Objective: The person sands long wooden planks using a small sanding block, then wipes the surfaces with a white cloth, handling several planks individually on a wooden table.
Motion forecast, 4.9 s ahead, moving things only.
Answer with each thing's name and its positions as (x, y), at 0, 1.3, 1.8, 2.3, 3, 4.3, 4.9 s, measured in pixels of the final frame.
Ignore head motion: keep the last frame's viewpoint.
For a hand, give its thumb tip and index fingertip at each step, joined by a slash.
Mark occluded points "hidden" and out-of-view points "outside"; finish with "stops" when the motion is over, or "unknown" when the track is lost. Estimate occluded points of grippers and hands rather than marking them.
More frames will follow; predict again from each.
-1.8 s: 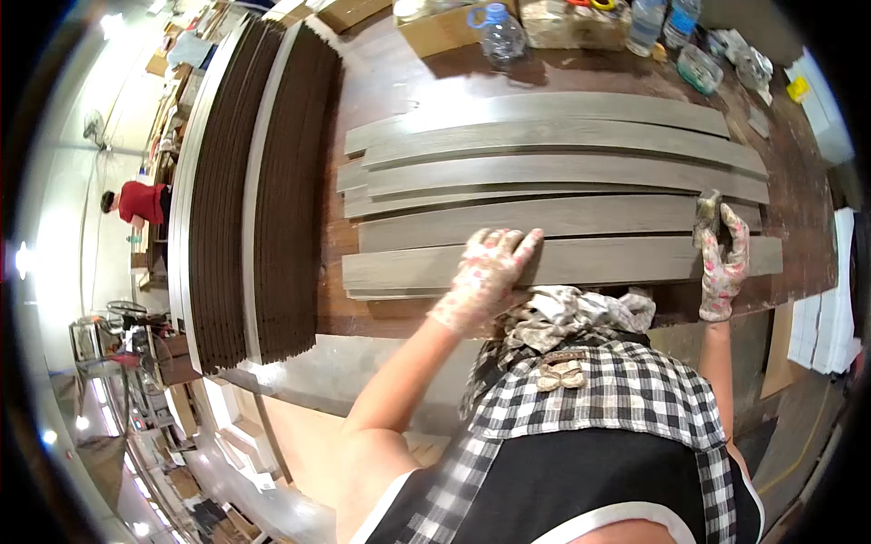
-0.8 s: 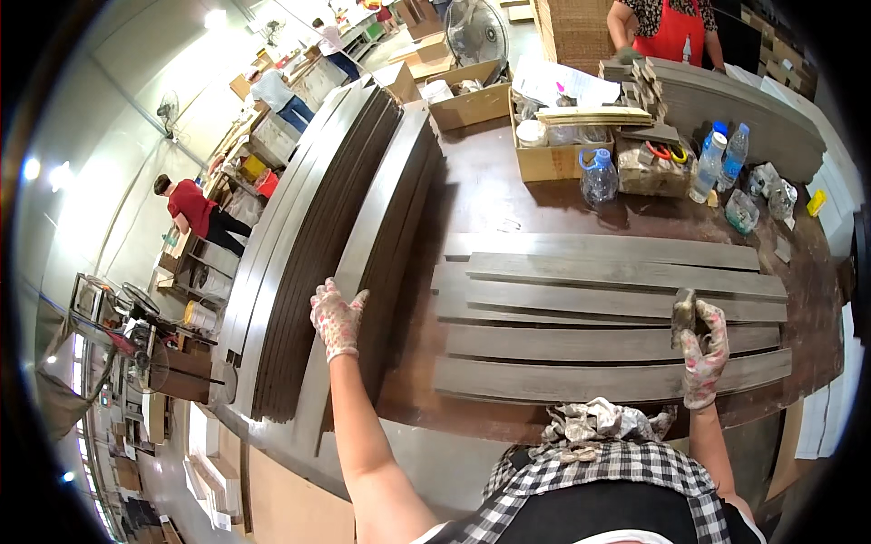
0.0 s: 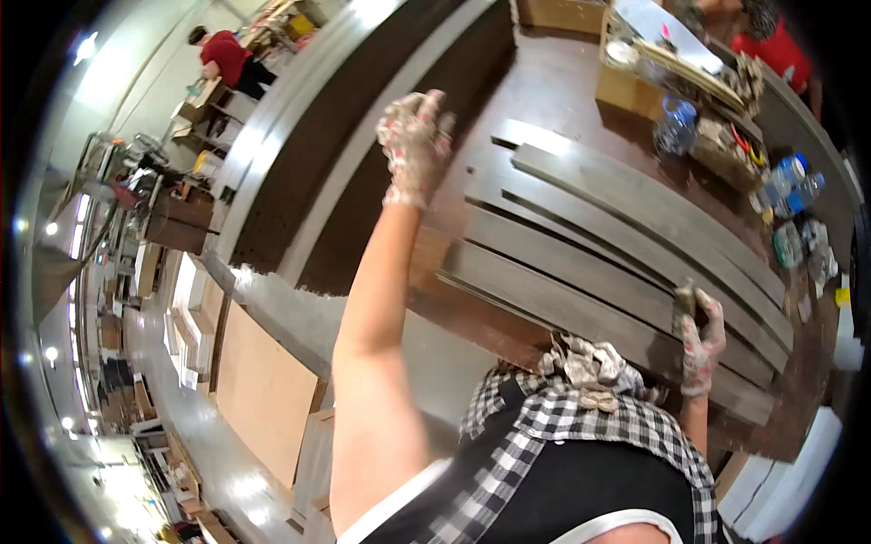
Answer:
small sanding block: (685, 305) (710, 343) (771, 381) (789, 382) (751, 397) (693, 359) (781, 374)
long grey wooden plank: (599, 324) (623, 333) (665, 355) (657, 355) (644, 338) (672, 336) (645, 341)
left hand: (450, 120)/(441, 96) (591, 361)/(590, 356) (589, 341)/(623, 299) (577, 336)/(615, 296) (555, 389)/(557, 369) (624, 382)/(629, 373) (556, 315)/(595, 279)
right hand: (684, 320)/(696, 294) (710, 353)/(716, 338) (767, 384)/(772, 378) (784, 389)/(794, 382) (742, 397)/(760, 396) (686, 369)/(705, 354) (778, 375)/(789, 376)

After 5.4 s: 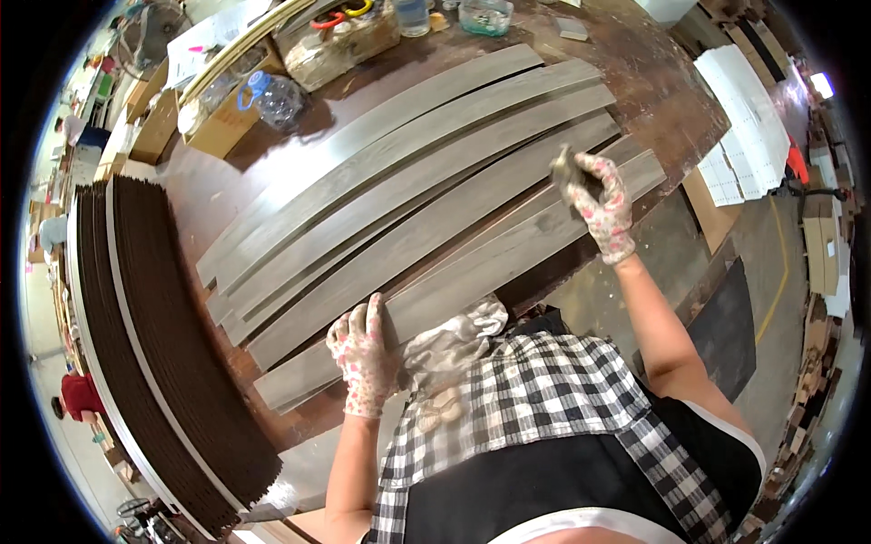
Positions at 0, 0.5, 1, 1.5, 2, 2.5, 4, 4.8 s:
small sanding block: (569, 174) (382, 309) (279, 408) (564, 177) (633, 127) (621, 170) (492, 238) (451, 284)
long grey wooden plank: (479, 272) (415, 318) (407, 354) (443, 291) (492, 244) (468, 240) (440, 244) (479, 246)
left hand: (389, 349)/(376, 295) (406, 376)/(400, 353) (431, 396)/(431, 379) (385, 359)/(357, 319) (369, 358)/(334, 326) (349, 350)/(327, 314) (452, 341)/(446, 325) (395, 329)/(379, 276)
right hand: (568, 190)/(577, 162) (406, 319)/(380, 301) (291, 414)/(269, 403) (576, 183)/(569, 165) (640, 139)/(637, 117) (612, 186)/(628, 158) (498, 254)/(493, 223) (461, 303)/(448, 281)

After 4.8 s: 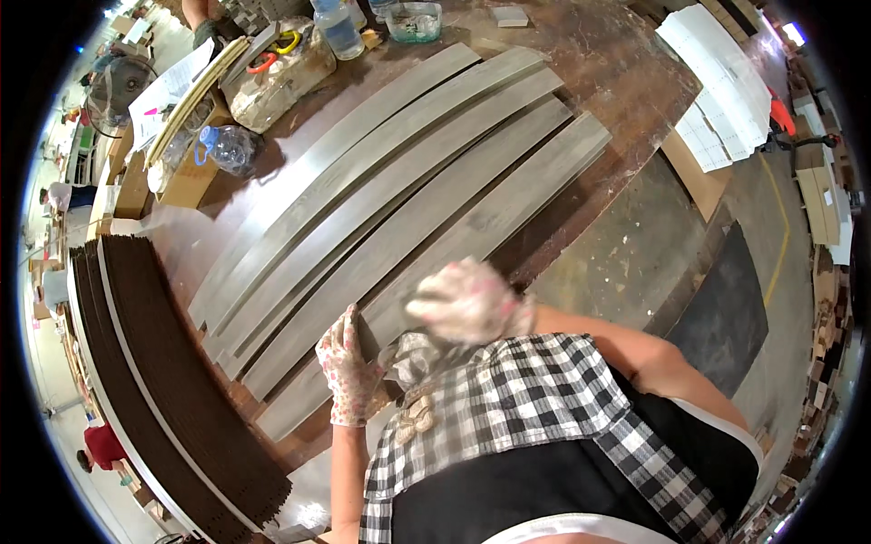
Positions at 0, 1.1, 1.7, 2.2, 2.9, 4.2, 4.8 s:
small sanding block: (415, 307) (625, 130) (618, 140) (497, 221) (583, 172) (451, 210) (366, 291)
long grey wooden plank: (446, 261) (483, 237) (474, 251) (358, 327) (396, 296) (131, 451) (110, 358)
long grey wooden plank: hidden hidden hidden hidden hidden (421, 329) (402, 330)
left hand: (378, 351)/(353, 306) (397, 354)/(366, 310) (390, 332)/(370, 295) (311, 347)/(298, 324) (417, 325)/(385, 279) (164, 395)/(150, 401) (419, 369)/(412, 354)
right hand: (428, 324)/(409, 306) (620, 143)/(632, 124) (609, 132)/(625, 136) (499, 247)/(502, 212) (573, 182)/(581, 159) (461, 217)/(451, 189) (387, 302)/(363, 282)

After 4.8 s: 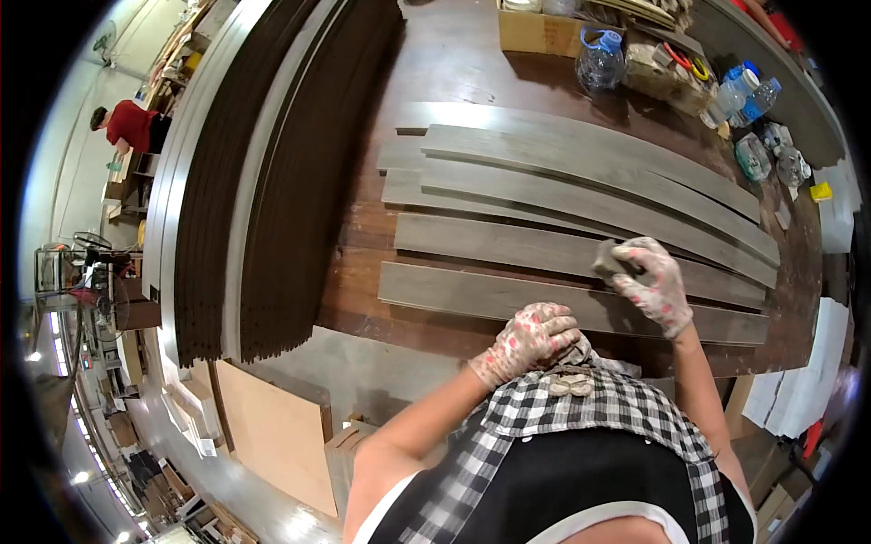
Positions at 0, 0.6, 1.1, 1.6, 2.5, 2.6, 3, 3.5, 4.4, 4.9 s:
small sanding block: (611, 260) (404, 254) (434, 261) (462, 267) (673, 301) (711, 308) (765, 311) (764, 354) (634, 317) (424, 287)
long grey wooden plank: (578, 306) (565, 300) (568, 306) (582, 306) (617, 320) (630, 318) (643, 316) (641, 312) (601, 287) (610, 294)
left hand: (562, 344)/(575, 329) (564, 350)/(579, 338) (543, 358)/(570, 348) (531, 358)/(547, 350) (549, 337)/(578, 282) (539, 337)/(572, 282) (538, 335)/(573, 281) (533, 327)/(565, 275) (507, 339)/(510, 336) (465, 367)/(465, 362)
right hand: (616, 282)/(616, 253) (415, 269)/(402, 250) (445, 273)/(437, 257) (477, 281)/(475, 264) (677, 311)/(677, 303) (710, 313)/(711, 308) (766, 313)/(770, 306) (761, 360)/(769, 348) (625, 329)/(649, 310) (434, 311)/(426, 294)

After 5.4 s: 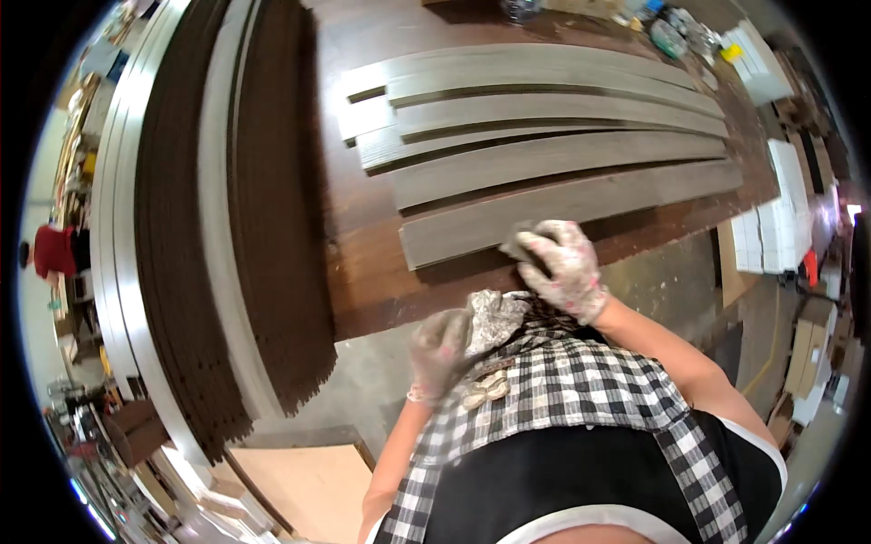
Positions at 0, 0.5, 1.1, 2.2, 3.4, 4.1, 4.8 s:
small sanding block: (521, 243) (610, 220) (629, 196) (740, 181) (668, 174) (552, 188) (396, 268)
long grey wooden plank: (572, 203) (589, 196) (624, 197) (646, 186) (591, 206) (538, 226) (532, 256)
left hand: (459, 323)/(462, 314) (487, 270)/(481, 245) (540, 249)/(541, 181) (625, 231)/(632, 209) (535, 226)/(551, 171) (529, 278)/(542, 256) (572, 309)/(595, 285)
right hand: (515, 265)/(508, 242) (601, 232)/(612, 208) (634, 214)/(644, 189) (736, 183)/(744, 179) (668, 182)/(679, 166) (576, 205)/(560, 180) (402, 275)/(381, 254)

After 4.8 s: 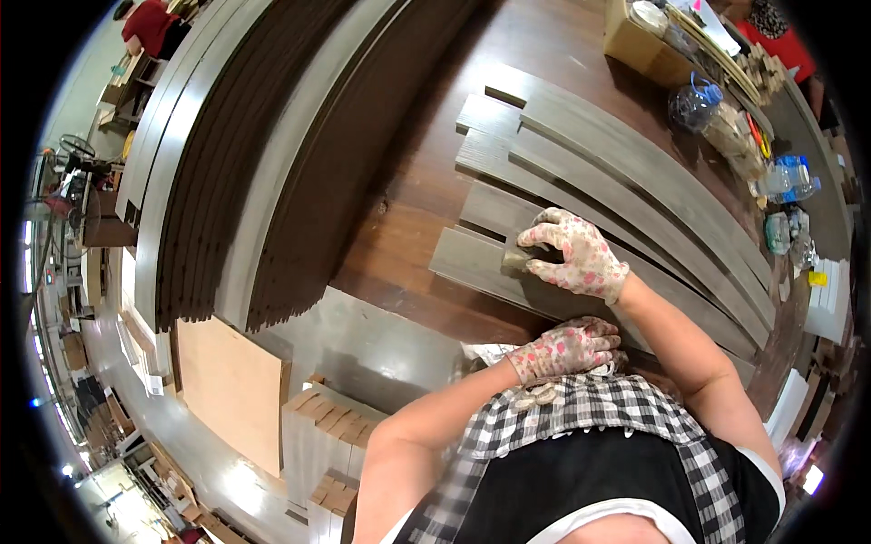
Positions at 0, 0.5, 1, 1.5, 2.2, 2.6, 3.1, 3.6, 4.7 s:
small sanding block: (519, 258) (615, 282) (689, 313) (731, 335) (748, 336) (740, 371) (744, 367) (740, 360) (538, 266)
long grey wooden plank: (592, 310) (604, 303) (638, 315) (651, 322) (665, 323) (664, 322) (664, 317) (666, 315) (648, 291)
left hand: (597, 362)/(621, 354) (590, 358)/(601, 352) (592, 352)/(603, 352) (616, 328)/(645, 289) (617, 330)/(642, 291) (619, 323)/(642, 285) (614, 311)/(643, 282) (614, 353)/(632, 350) (505, 350)/(522, 345)
right hand: (520, 266)/(514, 242) (612, 293)/(611, 270) (680, 317)/(684, 307) (728, 333)/(731, 329) (744, 339)/(744, 334) (739, 376)/(743, 367) (741, 371)/(748, 364) (727, 360)/(742, 356) (537, 286)/(534, 270)

